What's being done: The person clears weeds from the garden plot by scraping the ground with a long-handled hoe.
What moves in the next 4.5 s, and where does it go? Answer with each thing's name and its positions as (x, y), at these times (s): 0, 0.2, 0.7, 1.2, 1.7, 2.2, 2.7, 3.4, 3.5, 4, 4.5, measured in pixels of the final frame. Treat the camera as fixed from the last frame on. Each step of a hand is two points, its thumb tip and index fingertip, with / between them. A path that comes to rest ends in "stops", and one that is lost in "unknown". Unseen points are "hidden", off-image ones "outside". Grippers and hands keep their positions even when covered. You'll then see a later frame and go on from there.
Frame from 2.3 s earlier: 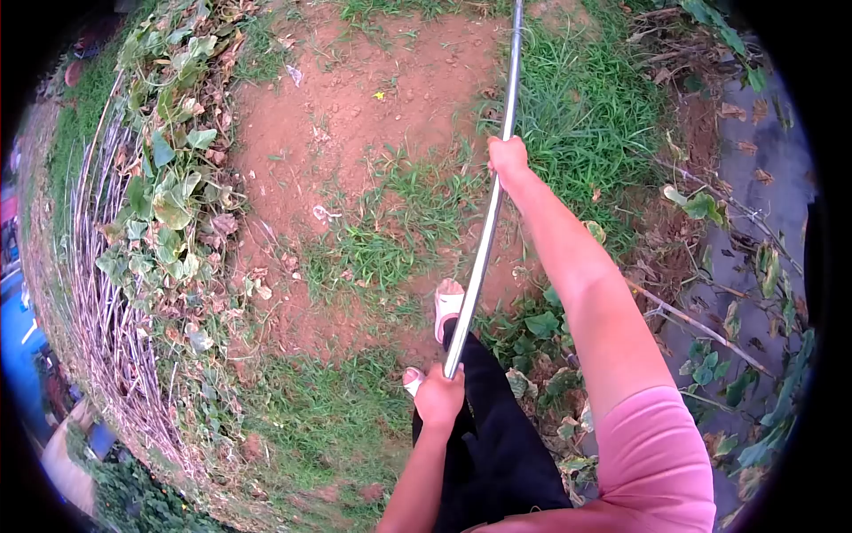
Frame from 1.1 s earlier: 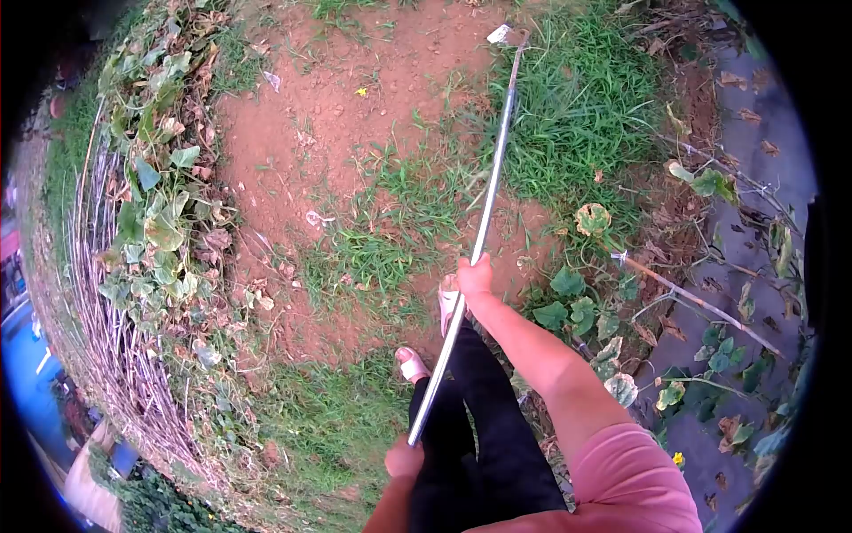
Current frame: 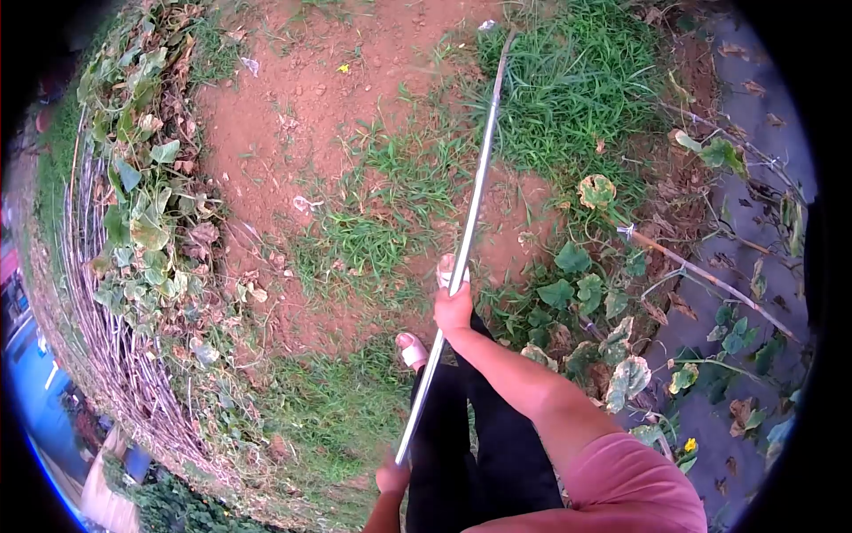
long-handled metal hoe: (470, 232) (474, 220) (417, 336) (423, 354) (470, 247) (486, 213) (426, 341) (501, 218) (488, 254) (488, 257) (472, 282)
left hand: (407, 458)/(397, 463) (411, 462)/(400, 466) (370, 528)/(362, 532) outside (413, 472)/(404, 478) (427, 468)/(411, 473) outside (438, 443)/(425, 448) (418, 490)/(405, 493) (416, 458)/(408, 463) unknown
right hand: (442, 292)/(449, 290) (447, 265)/(454, 265) (390, 407)/(399, 406) (398, 423)/(406, 426) (452, 265)/(451, 274) (465, 229)/(468, 238) (396, 419)/(401, 423) (485, 236)/(489, 240) (462, 296)/(466, 295) (468, 281)/(475, 283) unknown

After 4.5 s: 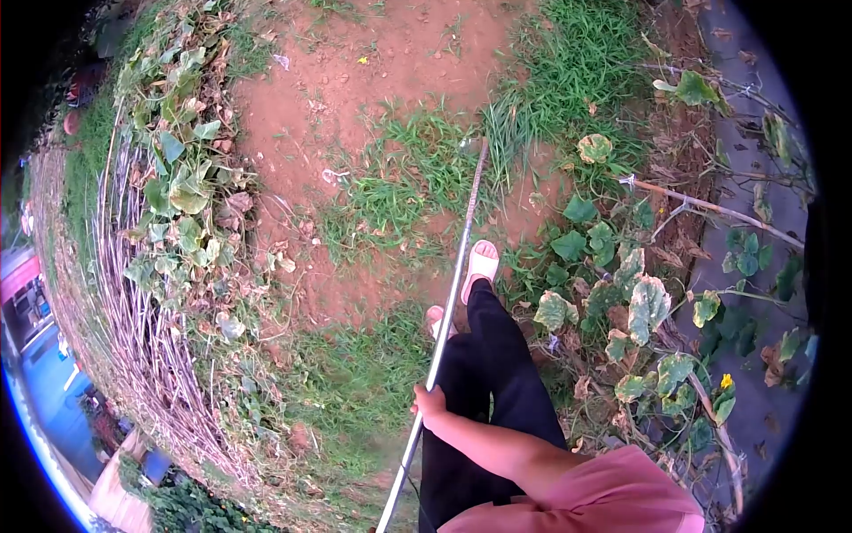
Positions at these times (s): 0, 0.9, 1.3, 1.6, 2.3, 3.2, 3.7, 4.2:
long-handled metal hoe: (483, 218) (458, 262) (476, 269) (470, 248) (450, 327) (485, 274) (464, 319) (476, 300)

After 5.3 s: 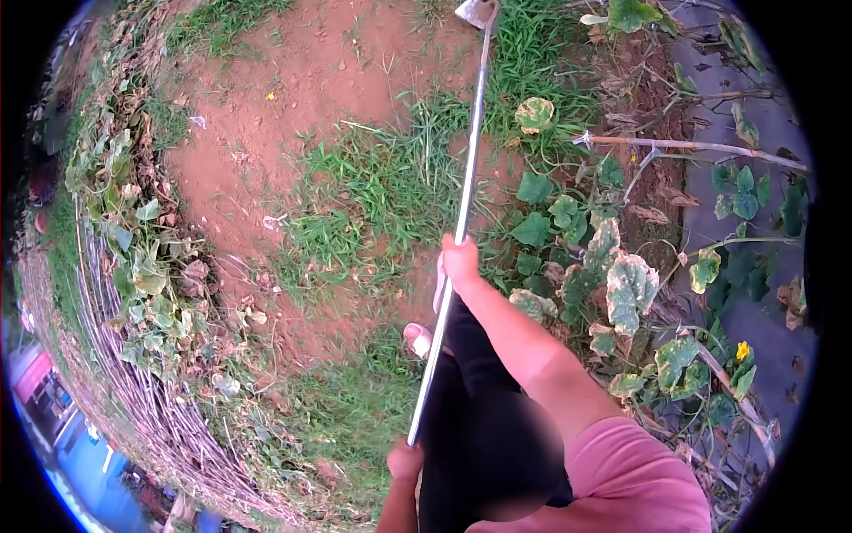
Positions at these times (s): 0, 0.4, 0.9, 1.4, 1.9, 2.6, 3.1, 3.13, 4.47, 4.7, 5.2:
long-handled metal hoe: (465, 213) (423, 346) (434, 329) (444, 277) (429, 367) (467, 298) (506, 207) (502, 206) (392, 346) (454, 270) (443, 311)
left hand: (417, 446)/(408, 450) outside (407, 523)/(403, 522) (414, 470)/(410, 474) outside (403, 526)/(393, 527) (413, 374)/(398, 377) (410, 370)/(395, 374) outside (360, 477)/(347, 481) (355, 515)/(343, 515)
right hand: (444, 244)/(444, 252) (404, 417)/(411, 414) (413, 383)/(418, 384) (426, 296)/(436, 297) (408, 429)/(417, 429) (443, 346)/(444, 350) (515, 151)/(515, 160) (511, 151)/(510, 161) (353, 414)/(361, 415) (438, 261)/(441, 271) (419, 327)/(426, 329)

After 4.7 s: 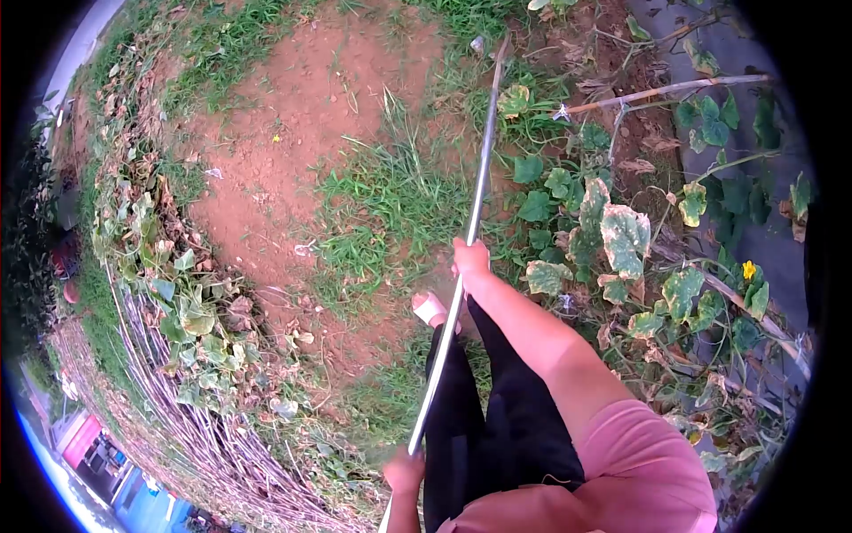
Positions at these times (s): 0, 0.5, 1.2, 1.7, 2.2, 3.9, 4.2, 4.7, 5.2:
long-handled metal hoe: (467, 253) (466, 291) (423, 369) (459, 332) (417, 416) outside outside outside outside
left hand: (419, 453)/(408, 459) (419, 492)/(409, 496) outside (406, 526)/(391, 529) outside outside outside outside outside
right hand: (452, 248)/(457, 256) (448, 308)/(455, 309) (397, 437)/(405, 440) (442, 326)/(445, 331) (392, 401)/(395, 403) (608, 384)/(605, 379) (574, 396)/(571, 400) (587, 370)/(582, 360) (586, 397)/(581, 392)

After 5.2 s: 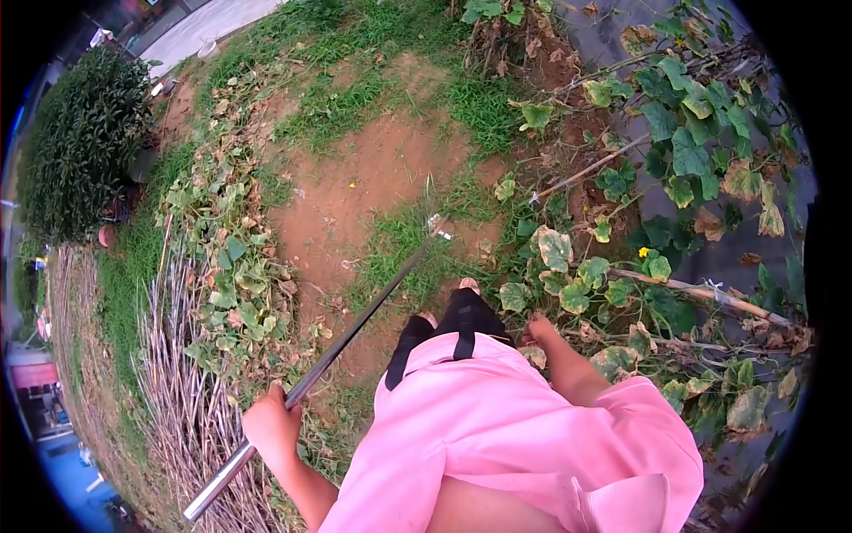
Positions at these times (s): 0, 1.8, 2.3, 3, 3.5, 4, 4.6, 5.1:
long-handled metal hoe: (349, 336) (365, 318) (376, 309) (392, 296) (387, 295) (380, 301) (360, 310) (424, 193)
right hand: (527, 323)/(525, 324) (498, 295)/(497, 295) unknown

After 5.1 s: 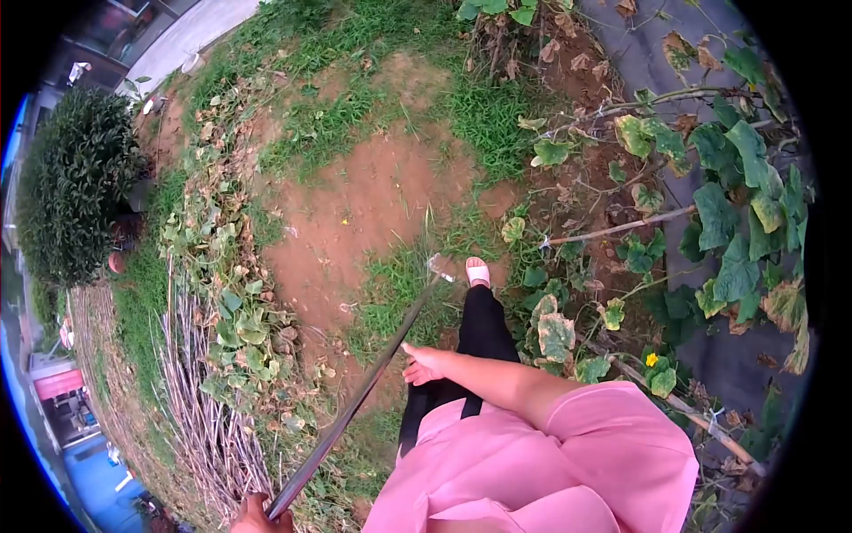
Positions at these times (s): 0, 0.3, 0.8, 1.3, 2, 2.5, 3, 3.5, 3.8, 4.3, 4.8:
long-handled metal hoe: (367, 386) (395, 331) (377, 258) (265, 205) (328, 190) (442, 119) (395, 162) (392, 176) (395, 171) (401, 164) hidden
left hand: (286, 510)/(262, 496) (293, 515)/(252, 495) (298, 379)/(268, 369) (167, 235)/(160, 225) (182, 250)/(178, 252) (370, 146)/(361, 148) (264, 217)/(252, 222) (270, 240)/(259, 243) unknown
right hand: (404, 347)/(406, 364) (390, 321)/(389, 326) (387, 240)/(387, 245) (304, 199)/(305, 200) (316, 187)/(317, 191) (456, 116)/(459, 121) (352, 168)/(358, 173) (370, 175)/(376, 179) unknown

